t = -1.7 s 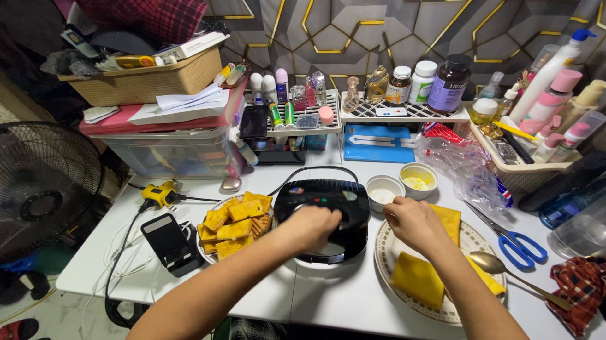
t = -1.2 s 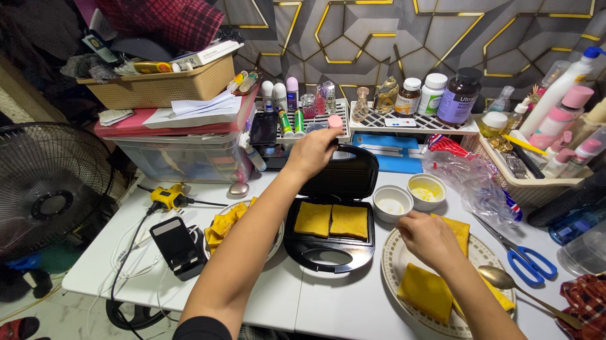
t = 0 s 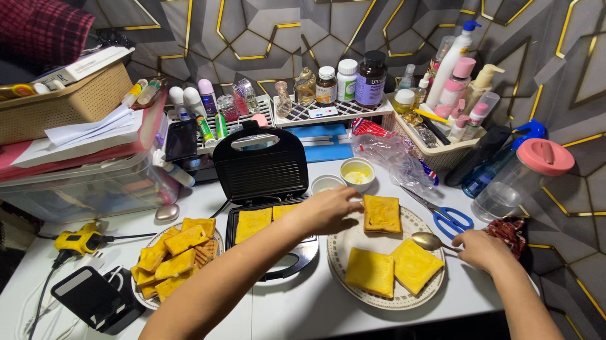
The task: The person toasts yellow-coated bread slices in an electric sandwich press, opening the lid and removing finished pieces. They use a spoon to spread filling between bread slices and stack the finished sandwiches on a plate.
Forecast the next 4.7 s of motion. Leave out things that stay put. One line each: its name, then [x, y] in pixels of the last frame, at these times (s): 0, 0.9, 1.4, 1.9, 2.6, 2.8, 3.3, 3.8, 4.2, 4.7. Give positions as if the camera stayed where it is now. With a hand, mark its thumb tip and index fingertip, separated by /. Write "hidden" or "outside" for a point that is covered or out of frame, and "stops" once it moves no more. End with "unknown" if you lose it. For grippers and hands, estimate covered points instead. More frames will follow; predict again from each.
metal spoon: [447, 247] [286, 223] [261, 216] [255, 231] [281, 214] [266, 234] [273, 243] [274, 228] [239, 227] [218, 224]
left hand: [355, 226]/[361, 212] [216, 198]/[218, 194] [219, 206]/[222, 202] [226, 210]/[228, 204] [227, 212]/[230, 206] [229, 213]/[232, 207] [227, 214]/[229, 208] [223, 213]/[225, 207] [217, 214]/[221, 208] [206, 218]/[210, 211]
right hand: [462, 254]/[455, 243] [323, 228]/[321, 225] [304, 219]/[298, 213] [304, 223]/[293, 221] [323, 212]/[315, 207] [303, 233]/[299, 225] [314, 241]/[307, 236] [317, 230]/[314, 227] [291, 228]/[281, 220] [270, 224]/[265, 218]

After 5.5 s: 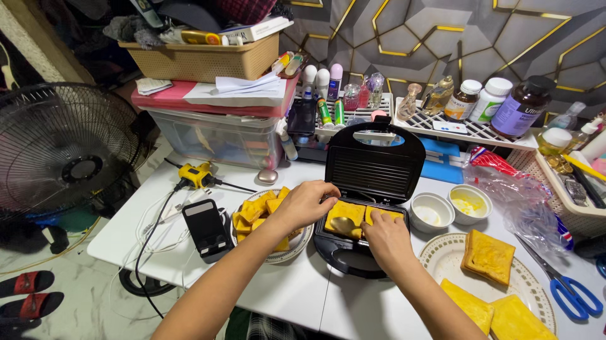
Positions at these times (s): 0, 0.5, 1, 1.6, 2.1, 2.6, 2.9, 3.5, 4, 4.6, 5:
black sandwich press with hinged lid: [371, 190] [371, 190] [371, 190] [371, 190] [371, 190] [371, 190] [371, 190] [375, 190] [377, 188] [365, 232] [366, 231]
metal spoon: [358, 228] [383, 231] [378, 216] [375, 218] [413, 240] [403, 222] [411, 235] [413, 237] [471, 223] [447, 211] [449, 217]
left hand: [336, 200]/[337, 195] [343, 206]/[345, 201] [351, 216]/[352, 208] [346, 215]/[348, 207] [335, 224]/[336, 209] [335, 228]/[336, 211] [345, 200]/[345, 188] [381, 144]/[385, 108] [385, 148]/[389, 135] [364, 288]/[371, 282] [366, 287]/[368, 284]
right hand: [374, 231]/[367, 224] [397, 233]/[388, 228] [394, 215]/[396, 217] [386, 214]/[386, 218] [443, 252]/[420, 241] [423, 237]/[408, 223] [439, 256]/[416, 241] [436, 257]/[421, 235] [499, 248]/[477, 223] [482, 241]/[464, 217] [484, 247]/[464, 222]

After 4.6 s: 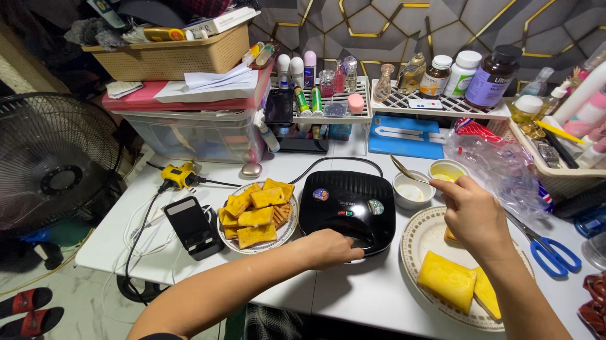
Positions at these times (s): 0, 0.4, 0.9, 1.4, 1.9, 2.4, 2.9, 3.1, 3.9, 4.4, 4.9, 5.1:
metal spoon: [417, 178] [419, 184] [441, 194] [536, 267] [495, 259] [486, 248] [466, 242] [469, 240] [495, 226] [480, 241] [473, 239] [449, 267]
yellow-coated sandwich: [447, 280] [447, 280] [447, 280] [447, 280] [455, 282] [459, 279] [450, 271] [450, 268] [454, 247] [443, 230] [441, 230] [435, 224]
left hand: [347, 262]/[354, 256] [349, 261]/[352, 258] [343, 257]/[357, 250] [390, 263]/[397, 245] [428, 299]/[448, 251] [431, 295]/[457, 252] [424, 286]/[456, 246] [426, 283]/[456, 240] [418, 214]/[450, 222] [406, 212]/[444, 211] [412, 212]/[444, 207] [406, 209]/[437, 203]
right hand: [451, 203]/[432, 182] [453, 209]/[433, 187] [471, 211]/[456, 196] [558, 279]/[554, 269] [518, 270]/[508, 260] [494, 274]/[493, 269] [469, 266]/[464, 255] [471, 263]/[463, 252] [488, 244]/[476, 237] [499, 260]/[496, 243] [489, 271]/[482, 244] [479, 289]/[458, 258]

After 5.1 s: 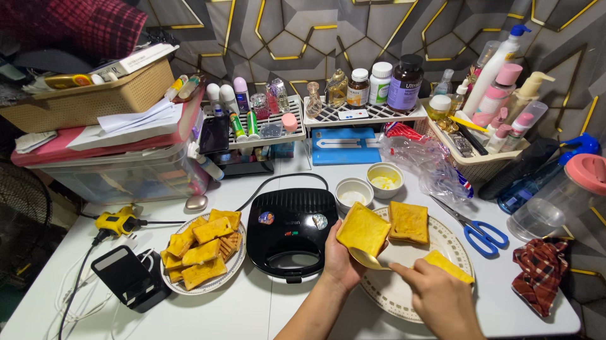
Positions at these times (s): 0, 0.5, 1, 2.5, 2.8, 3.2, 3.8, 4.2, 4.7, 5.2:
metal spoon: [384, 267] [394, 263] [398, 243] [395, 275] [396, 282] [373, 263] [379, 240] [394, 260] [373, 265] [456, 250]
yellow-coated sandwich: [364, 229] [360, 229] [358, 230] [362, 234] [359, 232] [356, 232] [355, 232] [350, 231] [358, 239] [386, 256]
left hand: [340, 219]/[366, 208] [336, 218]/[359, 202] [336, 219]/[355, 202] [332, 219]/[354, 205] [329, 215]/[353, 200] [325, 221]/[345, 204] [321, 222]/[342, 201] [315, 221]/[338, 201] [327, 223]/[345, 206] [367, 231]/[371, 221]
right hand: [413, 283]/[391, 256] [420, 289]/[405, 264] [417, 277]/[407, 248] [425, 303]/[398, 271] [424, 305]/[397, 275] [396, 295]/[382, 262] [399, 270]/[386, 243] [419, 287]/[404, 262] [401, 296]/[382, 260] [462, 265]/[470, 256]

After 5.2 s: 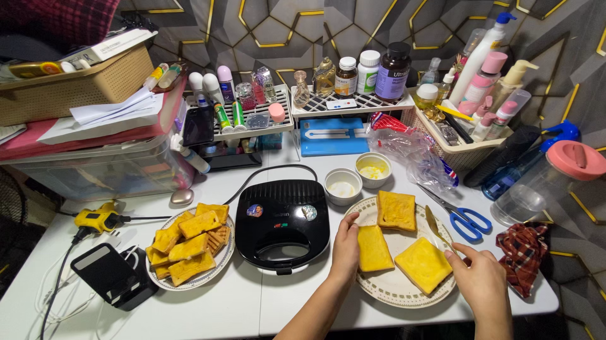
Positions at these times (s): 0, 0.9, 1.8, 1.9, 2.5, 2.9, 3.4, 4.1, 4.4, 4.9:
metal spoon: [442, 239] [459, 250] [398, 231] [383, 240] [409, 233] [407, 235] [397, 228] [384, 261] [376, 263] [395, 253]
yellow-coated sandwich: [373, 248] [376, 261] stops
yellow-coated sandwich: [424, 264] [441, 263] [376, 219] [374, 217] [370, 219] [370, 221] [377, 228] [364, 214] [363, 210] [355, 211]
left hand: [355, 223]/[359, 213] [429, 234]/[413, 230] [350, 209]/[374, 203] [349, 208]/[372, 202] [341, 207]/[373, 204] [344, 207]/[376, 205] [352, 209]/[385, 209] [332, 198]/[370, 192] [328, 199]/[367, 193] [321, 202]/[358, 193]
right hand: [448, 253]/[455, 245] [458, 267]/[473, 260] [407, 258]/[407, 239] [399, 266]/[395, 245] [420, 258]/[415, 238] [423, 262]/[418, 243] [416, 258]/[406, 233] [405, 283]/[388, 257] [401, 287]/[383, 259] [413, 281]/[397, 252]

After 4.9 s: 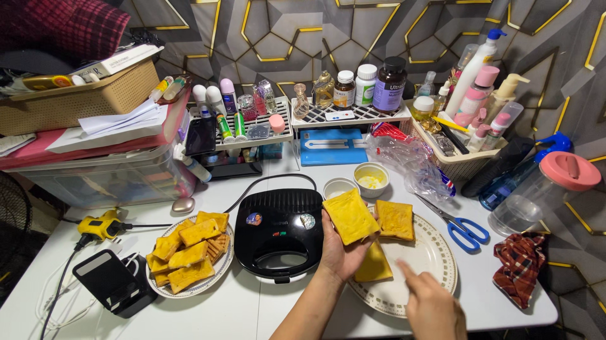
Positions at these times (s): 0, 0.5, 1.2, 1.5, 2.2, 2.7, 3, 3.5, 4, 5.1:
metal spoon: [394, 262] [386, 239] [393, 249] [391, 259] [391, 249] [376, 270] [387, 228] [386, 232] [378, 260] [398, 240]
yellow-coated sandwich: [351, 216] [359, 221] [359, 223] [361, 224] [366, 221] [358, 217] [370, 225] [368, 230] [357, 223] [360, 219]
left hand: [322, 210]/[358, 201] [332, 213]/[366, 202] [334, 211]/[366, 205] [335, 210]/[369, 203] [338, 209]/[372, 203] [332, 207]/[367, 200] [341, 212]/[378, 208] [342, 213]/[379, 214] [330, 206]/[368, 204] [332, 206]/[368, 204]
right hand: [412, 290]/[396, 260] [402, 275]/[392, 245] [416, 281]/[402, 252] [417, 289]/[400, 260] [409, 281]/[397, 251] [397, 299]/[382, 268] [401, 259]/[393, 233] [399, 260]/[393, 235] [412, 287]/[384, 255] [424, 274]/[403, 245]

